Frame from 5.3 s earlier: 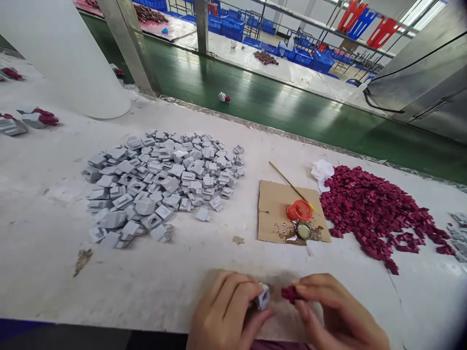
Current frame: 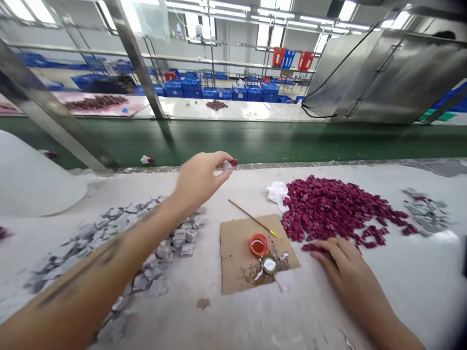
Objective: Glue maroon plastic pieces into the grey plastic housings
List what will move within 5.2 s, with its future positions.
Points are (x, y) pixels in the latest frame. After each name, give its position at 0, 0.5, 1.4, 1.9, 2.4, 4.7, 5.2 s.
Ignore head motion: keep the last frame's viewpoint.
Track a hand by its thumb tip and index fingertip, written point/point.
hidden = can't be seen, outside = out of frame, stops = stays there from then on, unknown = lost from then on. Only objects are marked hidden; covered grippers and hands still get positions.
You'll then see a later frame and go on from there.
grey plastic housing: (227, 166) (221, 158) stops
maroon plastic piece: (233, 162) (226, 157) stops
grey plastic housing: hidden hidden hidden hidden outside (215, 157) (215, 157)
maroon plastic piece: (310, 248) (310, 262) (310, 298) (272, 256) outside (220, 151) (220, 151)
left hand: (229, 173)/(230, 165) (228, 180)/(224, 179) (181, 288)/(209, 272) unknown

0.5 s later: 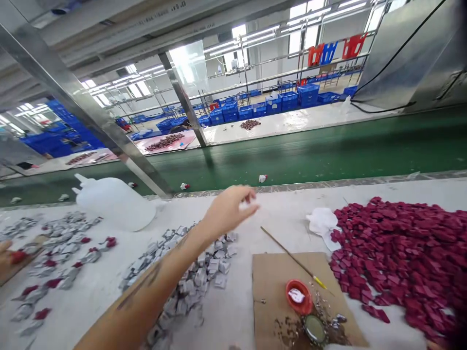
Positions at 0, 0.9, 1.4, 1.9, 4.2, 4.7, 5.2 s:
grey plastic housing: hidden hidden hidden outside (245, 183) stops
maroon plastic piece: (385, 345) outside (319, 313) outside (249, 178) stops
maroon plastic piece: hidden hidden hidden hidden hidden outside (300, 348)
left hand: (258, 209)/(254, 206) (209, 331)/(236, 319) unknown

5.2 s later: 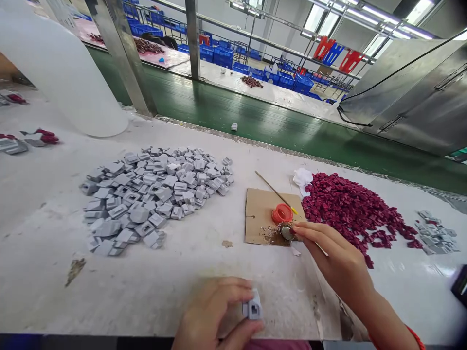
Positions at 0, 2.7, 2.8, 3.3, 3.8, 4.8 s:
grey plastic housing: (252, 306) (256, 124) stops
maroon plastic piece: (293, 229) (260, 125) stops
grey plastic housing: hidden (241, 258) (247, 271) (249, 287) (250, 301) (250, 300)
maroon plastic piece: hidden (308, 236) (299, 232) (293, 229) (290, 232) (259, 298)
left hand: (254, 314)/(252, 298) (242, 259)/(235, 248) (247, 275)/(243, 263) unknown
right hand: (304, 238)/(295, 233) (321, 247)/(311, 238) (310, 240)/(300, 230) (299, 234)/(291, 227) (296, 237)/(292, 228) (266, 305)/(266, 304)

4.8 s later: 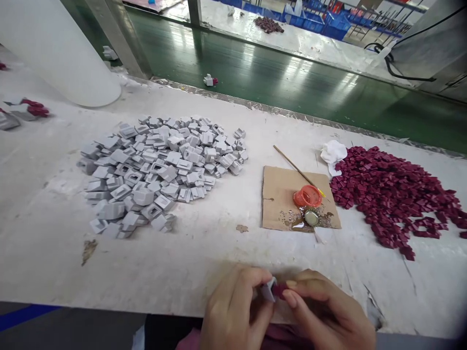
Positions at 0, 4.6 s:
grey plastic housing: (269, 289) (189, 73)
maroon plastic piece: (279, 290) (196, 76)
right hand: (288, 297)/(288, 298) (320, 271)/(314, 259)

